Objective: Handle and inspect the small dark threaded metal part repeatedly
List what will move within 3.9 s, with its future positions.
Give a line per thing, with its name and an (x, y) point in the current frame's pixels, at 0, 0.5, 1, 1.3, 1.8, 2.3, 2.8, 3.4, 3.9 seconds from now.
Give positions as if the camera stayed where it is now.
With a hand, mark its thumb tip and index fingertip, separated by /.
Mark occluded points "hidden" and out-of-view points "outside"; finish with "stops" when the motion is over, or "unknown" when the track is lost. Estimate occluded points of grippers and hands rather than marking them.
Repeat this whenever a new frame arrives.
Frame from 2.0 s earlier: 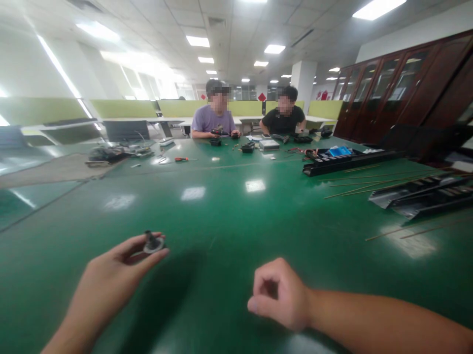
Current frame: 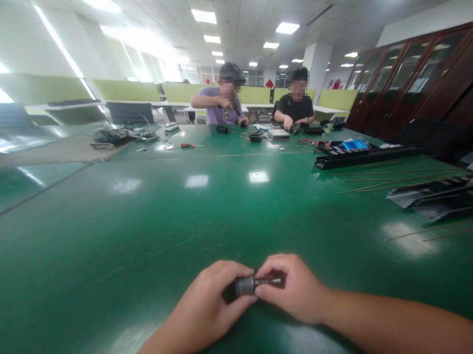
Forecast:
small dark threaded metal part: (248, 285) (247, 285) (246, 284) (245, 284) (243, 282) (241, 281) (240, 279) (238, 279) (236, 277)
left hand: (250, 296)/(254, 280) (249, 294)/(254, 279) (247, 293)/(253, 278) (246, 290)/(252, 277) (243, 289)/(249, 276) (241, 288)/(246, 273) (239, 287)/(245, 272) (236, 284)/(243, 271) (234, 284)/(241, 269)
right hand: (257, 292)/(256, 288) (259, 292)/(257, 289) (259, 291)/(257, 287) (259, 293)/(259, 288) (259, 290)/(259, 285) (258, 290)/(259, 284) (257, 288)/(261, 283) stops

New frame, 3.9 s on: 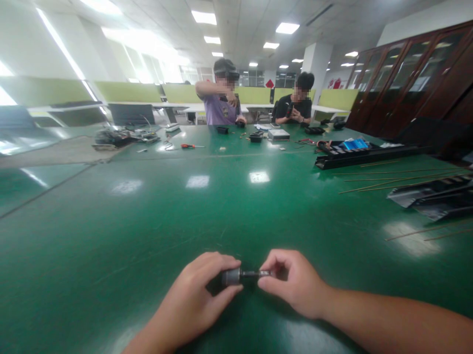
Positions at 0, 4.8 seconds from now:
right hand: (260, 284)/(264, 280) (254, 290)/(249, 296)

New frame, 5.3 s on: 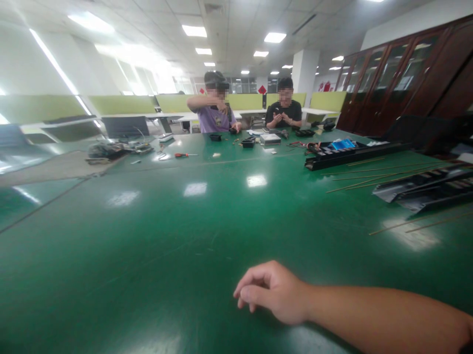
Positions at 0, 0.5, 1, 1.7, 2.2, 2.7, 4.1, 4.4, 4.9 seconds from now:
right hand: (237, 297)/(235, 300) (243, 284)/(243, 280) (253, 294)/(247, 266) (250, 295)/(245, 276) (250, 291)/(246, 284) (247, 289)/(246, 285) (249, 291)/(250, 287) stops

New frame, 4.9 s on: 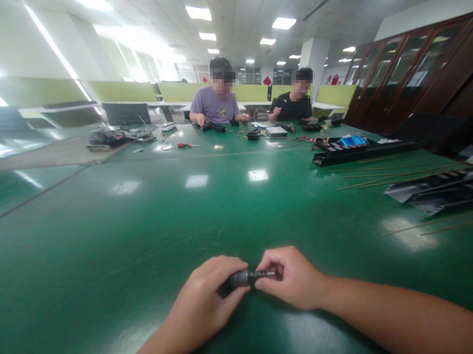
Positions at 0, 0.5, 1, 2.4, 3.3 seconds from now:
small dark threaded metal part: (243, 278) (240, 275) (238, 274) (233, 270) (232, 270)
left hand: (241, 283)/(247, 271) (238, 281)/(245, 267) (237, 279)/(243, 266) (232, 277)/(237, 263) (230, 276)/(236, 263)
right hand: (257, 287)/(261, 282) (259, 282)/(261, 279) (259, 280)/(262, 278) stops

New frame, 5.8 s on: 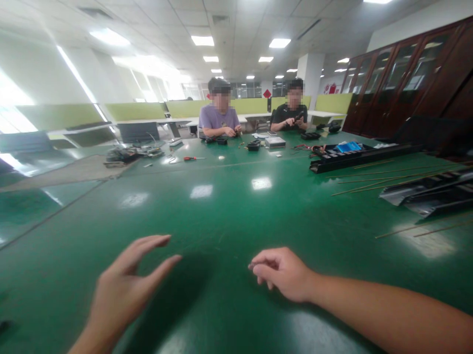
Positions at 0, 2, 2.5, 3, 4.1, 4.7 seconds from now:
small dark threaded metal part: hidden hidden hidden (146, 239) (240, 284) (242, 285)
right hand: (252, 271)/(249, 274) (258, 332)/(247, 308) (259, 332)/(247, 308) (254, 285)/(253, 279) (258, 295)/(251, 277) (255, 295)/(251, 283)

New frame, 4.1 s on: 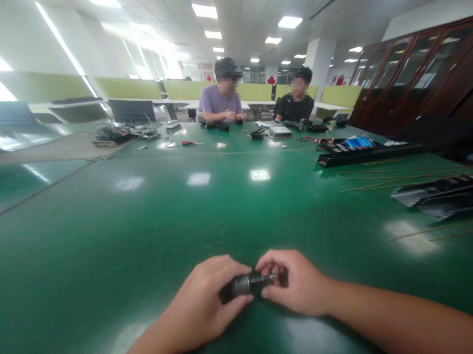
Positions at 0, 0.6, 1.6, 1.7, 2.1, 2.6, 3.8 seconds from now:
small dark threaded metal part: (246, 284) (248, 286) (249, 284) (249, 284) (247, 280) (252, 266) (244, 269)
left hand: (246, 294)/(253, 278) (250, 296)/(256, 281) (250, 290)/(256, 277) (250, 290)/(256, 277) (249, 289)/(254, 274) (250, 276)/(258, 260) (245, 279)/(248, 260)
right hand: (266, 297)/(258, 277) (263, 297)/(258, 283) (262, 291)/(258, 286) (262, 290)/(258, 286) (263, 300)/(259, 285) (261, 289)/(260, 290) (263, 285)/(260, 259)

